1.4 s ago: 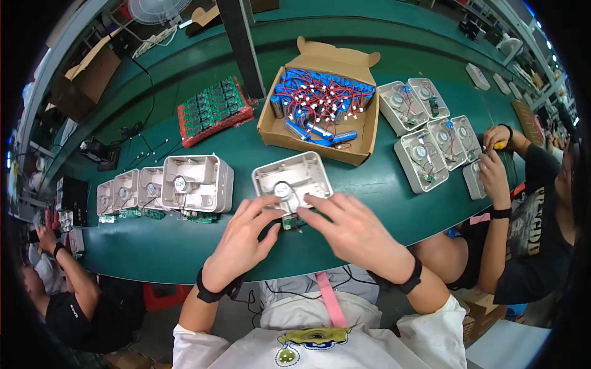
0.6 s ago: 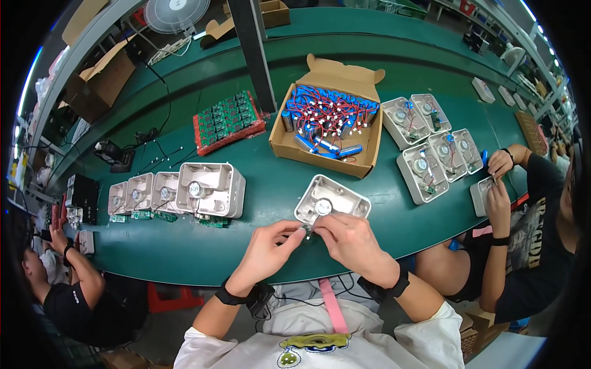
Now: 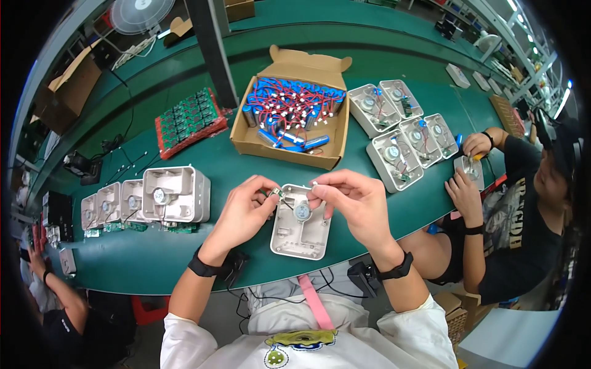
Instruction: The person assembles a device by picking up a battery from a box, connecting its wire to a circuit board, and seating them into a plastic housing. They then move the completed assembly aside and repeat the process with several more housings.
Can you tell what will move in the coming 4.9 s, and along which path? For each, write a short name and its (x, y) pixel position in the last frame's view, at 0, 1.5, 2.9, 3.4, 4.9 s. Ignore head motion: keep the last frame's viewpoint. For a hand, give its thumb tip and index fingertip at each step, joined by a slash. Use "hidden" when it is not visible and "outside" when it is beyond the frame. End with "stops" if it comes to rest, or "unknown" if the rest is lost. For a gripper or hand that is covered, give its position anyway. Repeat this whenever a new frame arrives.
green circuit board: (275, 196) (289, 207) (289, 206) (283, 208) (283, 204)
blue battery with wire: (316, 142) (316, 142) (316, 142) (316, 142) (322, 210)
left hand: (277, 200)/(277, 194) (286, 213)/(287, 203) (284, 212)/(285, 202) (281, 212)/(282, 201) (281, 209)/(286, 197)
right hand: (319, 189)/(312, 185) (300, 207)/(304, 203) (297, 206)/(301, 206) (308, 190)/(310, 185) (342, 182)/(338, 180)

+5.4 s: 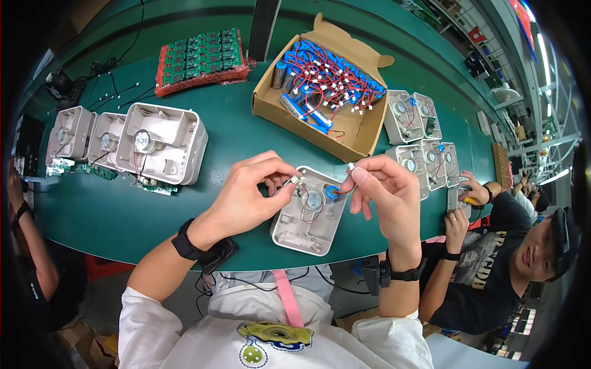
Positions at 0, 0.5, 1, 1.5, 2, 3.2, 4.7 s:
white plastic housing with speaker: (309, 212) (309, 212) (309, 212) (309, 212) (312, 206) (315, 204) (372, 194)
green circuit board: (290, 183) (293, 181) (286, 185) (286, 180) (306, 236) (306, 232) (371, 219)
blue battery with wire: (331, 193) (330, 193) (329, 194) (327, 194) (329, 191) (329, 208) (386, 188)
left hand: (289, 188)/(297, 176) (290, 186)/(292, 178) (288, 186)/(292, 178) (289, 187)/(292, 175) (295, 218)/(283, 218) (278, 231)/(283, 229) (289, 224)/(302, 214)
right hand: (356, 172)/(348, 169) (308, 187)/(312, 188) (304, 183)/(307, 187) (343, 192)/(349, 180) (300, 251)/(322, 227) (302, 245)/(323, 224) (349, 229)/(378, 207)

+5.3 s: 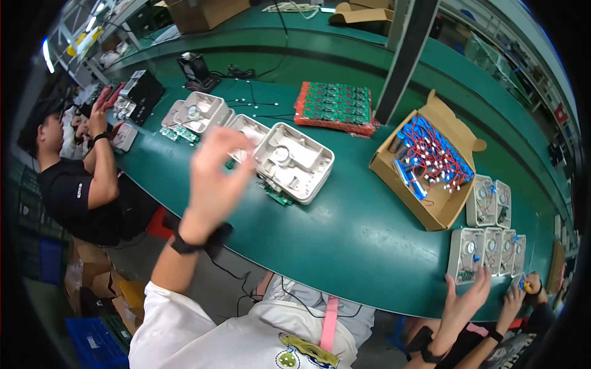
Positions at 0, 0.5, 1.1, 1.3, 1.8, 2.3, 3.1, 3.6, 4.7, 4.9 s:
white plastic housing with speaker: (294, 161) (294, 161) (331, 192) (354, 215) (371, 238) (371, 238) (371, 238) (367, 226) (389, 245) (395, 250)
white plastic housing with speaker: (295, 172) (295, 172) (332, 204) (352, 225) hidden hidden (363, 240) (363, 232) (384, 247) (387, 252)
white plastic housing with speaker: (247, 137) (247, 137) (274, 166) (295, 181) (328, 178) stops
white plastic housing with speaker: (199, 112) (199, 112) (227, 129) (243, 140) (247, 144) (290, 176) (320, 161) stops
white plastic housing with speaker: (212, 123) (212, 123) (239, 147) (256, 158) (258, 156) (259, 155) (260, 161) (247, 137) (272, 119) (272, 119)
white plastic housing with speaker: (175, 115) (181, 117) (202, 122) (214, 126) (219, 137) (226, 143) (239, 180) hidden hidden hidden
green circuit board: (276, 194) (276, 194) (308, 226) (328, 247) hidden hidden (342, 260) (341, 254) (353, 244) (360, 246)
left hand: (251, 155)/(252, 149) (180, 105)/(169, 102) (208, 125)/(198, 108) (220, 130)/(208, 109) (192, 148)/(235, 116) (207, 156)/(244, 119) (230, 175)/(284, 136) (266, 170)/(299, 131) (307, 196)/(360, 167) (317, 205)/(363, 175)
right hand: (454, 280)/(477, 268) (328, 217)/(340, 149) (336, 235)/(352, 180) (352, 260)/(379, 199) (250, 184)/(265, 134) (305, 211)/(319, 168) (375, 277)/(410, 205) (366, 263)/(393, 212) (366, 294)/(413, 260) (391, 284)/(415, 253)

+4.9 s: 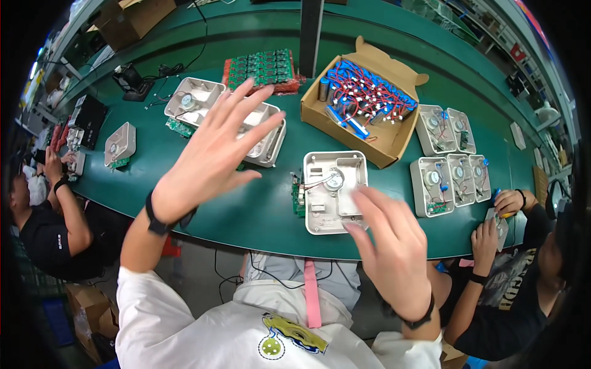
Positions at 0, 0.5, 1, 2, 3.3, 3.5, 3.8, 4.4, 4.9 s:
green circuit board: (297, 196) (308, 174) (317, 155) (322, 163) (315, 160) (315, 160) (321, 157) stops
blue battery with wire: (357, 128) (357, 128) (357, 128) (357, 128) (389, 145) (384, 149) (372, 181) hidden hidden
left hand: (251, 169)/(281, 125) (297, 191)/(307, 171) (316, 161)/(325, 140) (318, 167)/(325, 153) (315, 165)/(321, 150) (315, 166)/(321, 151) (318, 163)/(322, 149) stops
right hand: (345, 229)/(357, 189) (354, 165)/(348, 154) (382, 158)/(375, 149) (335, 162)/(340, 160) (399, 119)/(395, 120) (419, 135)/(411, 133) (407, 149)/(398, 147) (348, 158)/(350, 159) (334, 165)/(338, 161)

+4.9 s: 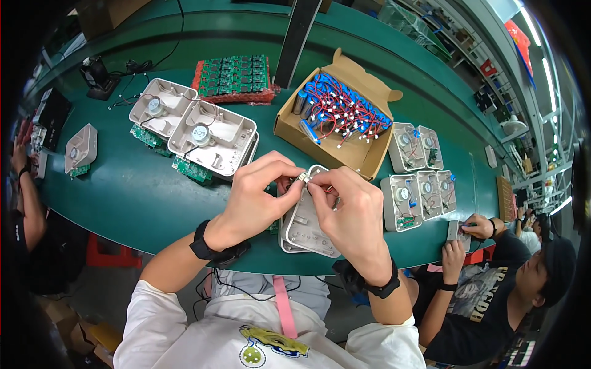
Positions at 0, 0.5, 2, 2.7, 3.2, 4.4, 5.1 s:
white plastic housing with speaker: (314, 214) (314, 214) (449, 165) (436, 145) stops
green circuit board: (301, 178) (303, 181) (451, 167) (436, 137) hidden (440, 140) (440, 140)
green circuit board: (274, 225) (274, 225) (274, 225) (274, 225) (274, 225) (286, 195) (288, 200)
blue battery with wire: hidden hidden (458, 145) (442, 129) stops
left hand: (297, 184)/(300, 172) (300, 186)/(302, 175) (305, 192)/(314, 183) (296, 195)/(303, 189) (285, 186)/(290, 177) (285, 205)/(287, 192) (285, 209)/(287, 196)
right hand: (313, 186)/(317, 182) (313, 185)/(318, 184) (439, 183)/(468, 143) (434, 149)/(449, 125) (445, 150)/(467, 124) (327, 213)/(317, 205) (300, 207)/(299, 206)

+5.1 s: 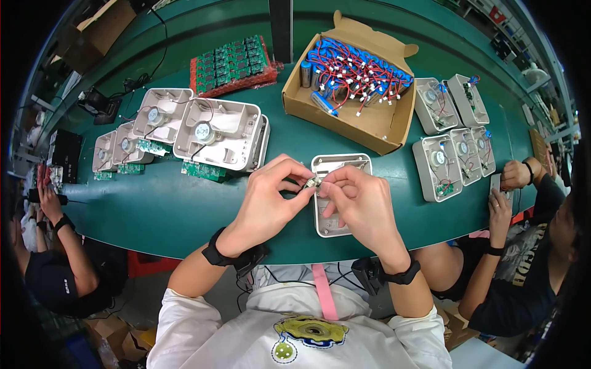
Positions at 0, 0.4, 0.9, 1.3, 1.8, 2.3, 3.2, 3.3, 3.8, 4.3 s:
green circuit board: (312, 183) (313, 187) (313, 185) (315, 188) (318, 186) (317, 185) (323, 184) stops
blue battery with wire: (326, 104) (326, 104) (326, 104) (349, 121) (392, 156) (364, 173) hidden hidden hidden hidden
left hand: (310, 192)/(311, 178) (310, 193)/(310, 183) (309, 192)/(310, 180) (315, 195)/(317, 182) (317, 195)/(320, 182) (318, 191)/(320, 180) (322, 192)/(321, 178) (321, 192)/(322, 178) (321, 189)/(322, 177) (323, 185)/(325, 174)
right hand: (326, 188)/(325, 187) (326, 188)/(326, 189) (331, 185)/(330, 183) (375, 109)/(365, 104) (440, 102)/(431, 85) (390, 149)/(384, 143) (335, 193)/(339, 190) (337, 189)/(340, 186) (341, 188)/(341, 187) (343, 182)/(343, 182)

